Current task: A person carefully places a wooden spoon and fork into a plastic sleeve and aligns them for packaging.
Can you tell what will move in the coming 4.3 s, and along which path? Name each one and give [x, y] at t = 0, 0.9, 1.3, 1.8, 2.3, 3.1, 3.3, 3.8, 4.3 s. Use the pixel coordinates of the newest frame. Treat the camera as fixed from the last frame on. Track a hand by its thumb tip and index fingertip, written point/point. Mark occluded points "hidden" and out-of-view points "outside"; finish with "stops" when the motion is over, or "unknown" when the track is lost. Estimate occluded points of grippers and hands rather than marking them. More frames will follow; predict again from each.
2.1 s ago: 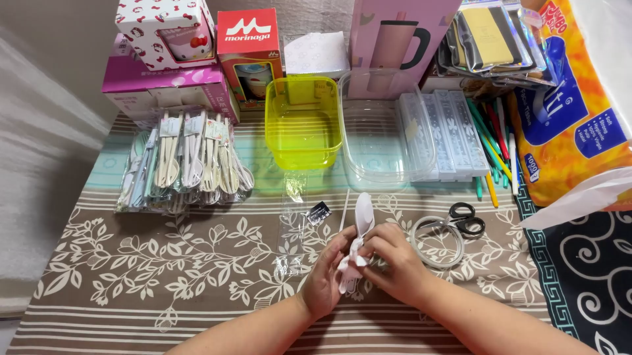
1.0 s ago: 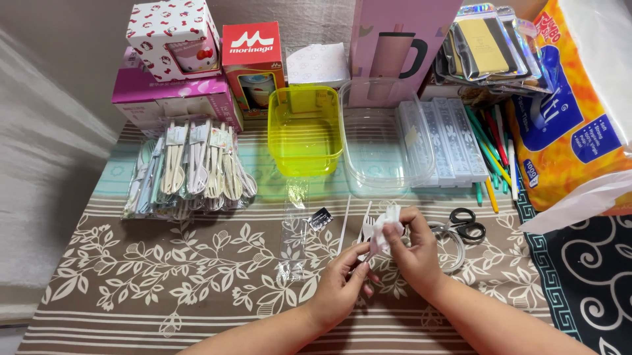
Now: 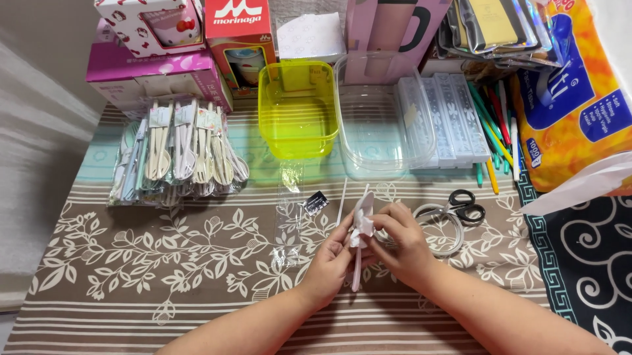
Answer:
pale pink spoon: [359, 240] [332, 221] [378, 214] [395, 197] [402, 198] [384, 202] [371, 208] [348, 213] [282, 231]
crumpled white tissue: [360, 227] [383, 228] stops
clear plastic sleeve with black label: [290, 212] [290, 212] [301, 199] [319, 211] [313, 210] [326, 223] [318, 221] [316, 220] [304, 217]
left hand: [358, 241]/[357, 208] [316, 205]/[311, 200] [319, 190]/[285, 159] [335, 219]/[330, 182] [328, 200]/[325, 198] [349, 230]/[343, 198] [351, 231]/[350, 203] [351, 221]/[352, 201] [354, 223]/[357, 215]
right hand: [365, 233]/[367, 221] [357, 246]/[357, 214] [406, 231]/[399, 229] [422, 200]/[415, 198] [456, 194]/[435, 192] [424, 194]/[411, 194] [403, 198]/[390, 198] [382, 207]/[387, 199] [353, 246]/[348, 227]

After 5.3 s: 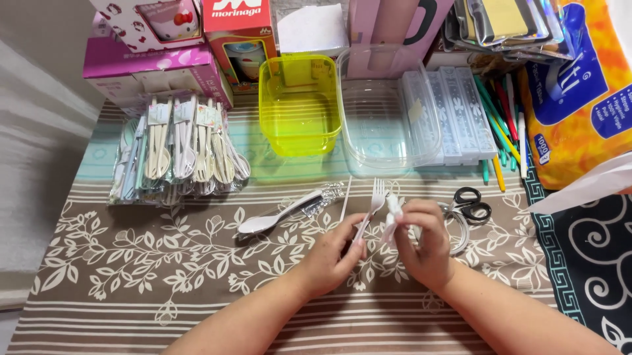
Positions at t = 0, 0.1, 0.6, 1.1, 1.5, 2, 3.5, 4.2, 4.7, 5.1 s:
pale pink fork: [366, 221] [369, 225] [363, 213] [354, 213] [352, 217] [357, 210] [364, 203] [348, 222] [351, 229] [358, 218]
crumpled white tissue: [392, 214] [377, 226] [386, 214] [386, 206] [370, 208] [388, 196] [359, 228] [361, 222] [387, 197] [385, 205]
left hand: [363, 243]/[371, 219] [363, 252]/[372, 218] [363, 247]/[375, 225] [359, 242]/[369, 223] [359, 236]/[357, 228] [352, 223]/[359, 219] [364, 240]/[346, 219] [353, 233]/[347, 244] [361, 240]/[348, 255] [360, 231]/[356, 245]
right hand: [401, 222]/[401, 219] [381, 237]/[380, 229] [392, 214]/[389, 203] [396, 201]/[394, 198] [381, 222]/[371, 208] [398, 194]/[391, 189] [365, 237]/[362, 233] [378, 231]/[358, 226] [392, 205]/[392, 191] [384, 206]/[383, 207]

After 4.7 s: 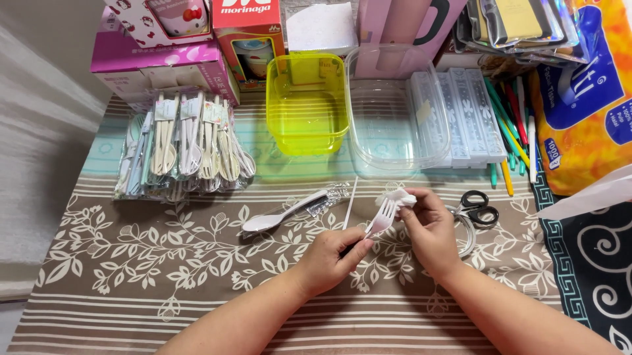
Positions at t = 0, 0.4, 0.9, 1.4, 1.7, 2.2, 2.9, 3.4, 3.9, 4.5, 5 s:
pale pink fork: [366, 235] [375, 223] [396, 205] [350, 226] [365, 235] [366, 232] [385, 213] [344, 227] [372, 235] [381, 223] [391, 207]
crumpled white tissue: [397, 200] [396, 209] [376, 227] [394, 215] [389, 232] [402, 206] [394, 226] [395, 227] [405, 225] [419, 209] [391, 222]
left hand: [370, 243]/[356, 258] [369, 233]/[363, 248] [370, 239]/[356, 248] [354, 219]/[356, 230] [370, 241]/[372, 243] [366, 235]/[368, 241] [369, 236]/[367, 239] [350, 216]/[350, 224] [370, 246]/[374, 241] [367, 234]/[363, 238] [370, 244]/[363, 241]
right hand: [401, 208]/[401, 194] [394, 209]/[392, 210] [376, 231]/[371, 235] [394, 216]/[395, 211] [377, 232]/[381, 216] [395, 199]/[390, 193] [372, 219]/[381, 226] [385, 228]/[381, 222] [391, 222]/[400, 221] [410, 200]/[408, 202] [381, 222]/[387, 227]

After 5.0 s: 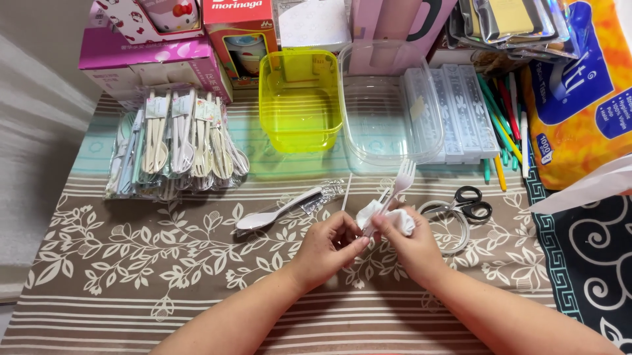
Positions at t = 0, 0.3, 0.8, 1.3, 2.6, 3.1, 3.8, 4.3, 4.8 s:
pale pink fork: [385, 203] [371, 200] [350, 224] [361, 249] [383, 210] [377, 190] [391, 201] [380, 202] [370, 202]
crumpled white tissue: [386, 218] [376, 239] [390, 221] [389, 220] [406, 201] [386, 218] [412, 197] [420, 194] [420, 200]
left hand: [365, 241]/[357, 237] [358, 223]/[361, 207] [354, 227]/[347, 237] [368, 261]/[356, 265] [365, 238]/[366, 234] [362, 235]/[365, 224] [363, 233]/[370, 225] [350, 217]/[358, 215] [337, 202]/[354, 215]
right hand: [376, 218]/[382, 223] [361, 230]/[363, 240] [378, 213]/[379, 219] [381, 212]/[390, 204] [397, 193]/[403, 194] [367, 217]/[373, 208] [396, 193]/[402, 199] [401, 187]/[410, 193] [410, 187]/[401, 199]

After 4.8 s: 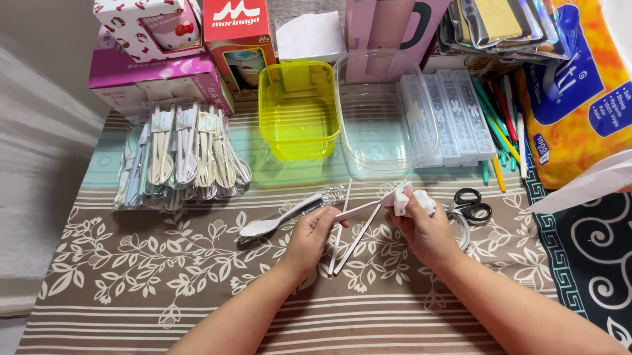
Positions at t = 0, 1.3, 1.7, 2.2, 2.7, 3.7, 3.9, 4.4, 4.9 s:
pale pink spoon: [280, 219] [280, 219] [260, 225] [270, 227] [279, 231] [307, 273] stops
pale pink fork: [368, 206] [378, 222] [394, 192] [412, 197] [396, 201] [392, 209] [384, 209] [367, 222] [351, 231]
crumpled white tissue: [414, 202] [406, 218] [406, 218] [406, 218] [406, 218] [406, 218] [406, 218] hidden hidden
clear plastic sleeve with black label: [302, 208] [314, 211] [316, 203] [327, 210] [318, 214] [325, 249] stops
left hand: [335, 207]/[352, 219] [337, 204]/[331, 209] [322, 211]/[315, 190] [338, 214]/[334, 197] [353, 227]/[352, 207] [355, 247]/[359, 228] [358, 250]/[364, 226] [356, 238]/[361, 219] [356, 241]/[359, 218]
right hand: [407, 190]/[399, 202] [392, 225]/[384, 219] [409, 198]/[402, 195] [448, 188]/[426, 196] [437, 190]/[409, 199] [430, 185]/[409, 195] [412, 188]/[398, 190] [396, 206]/[402, 185] [385, 209]/[381, 193]

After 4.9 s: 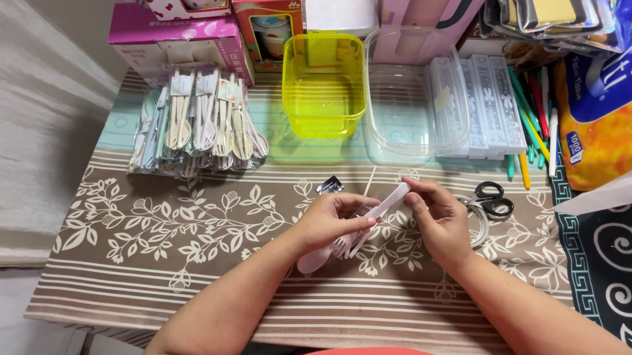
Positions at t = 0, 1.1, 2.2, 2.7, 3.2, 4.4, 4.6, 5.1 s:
pale pink spoon: [322, 253] [327, 232] [338, 183] [324, 211] [324, 211] [324, 211] [324, 211] hidden
pale pink fork: [373, 214] [347, 220] [337, 174] [315, 204] [315, 204] [315, 204] [315, 204] hidden
crumpled white tissue: hidden hidden [426, 191] [421, 187] [406, 198] [379, 221] [373, 222] [402, 204]
clear plastic sleeve with black label: [341, 235] [333, 227] [338, 181] [333, 187] stops
pale pink chopstick: [364, 194] [364, 194] [364, 194] [374, 209] [393, 216] [393, 211] [369, 191] [357, 175]
left hand: [375, 225]/[379, 202] [364, 211]/[368, 196] [336, 194]/[333, 163] [361, 222]/[352, 221] [376, 219]/[378, 214] [380, 218]/[384, 210] [364, 200]/[366, 197] [344, 179]/[340, 180]
right hand: [409, 195]/[405, 178] [385, 207]/[389, 205] [416, 185]/[420, 176] [416, 199]/[422, 189] [413, 203]/[412, 181] [370, 222]/[373, 223] [369, 224]/[375, 224] [381, 212]/[391, 207]

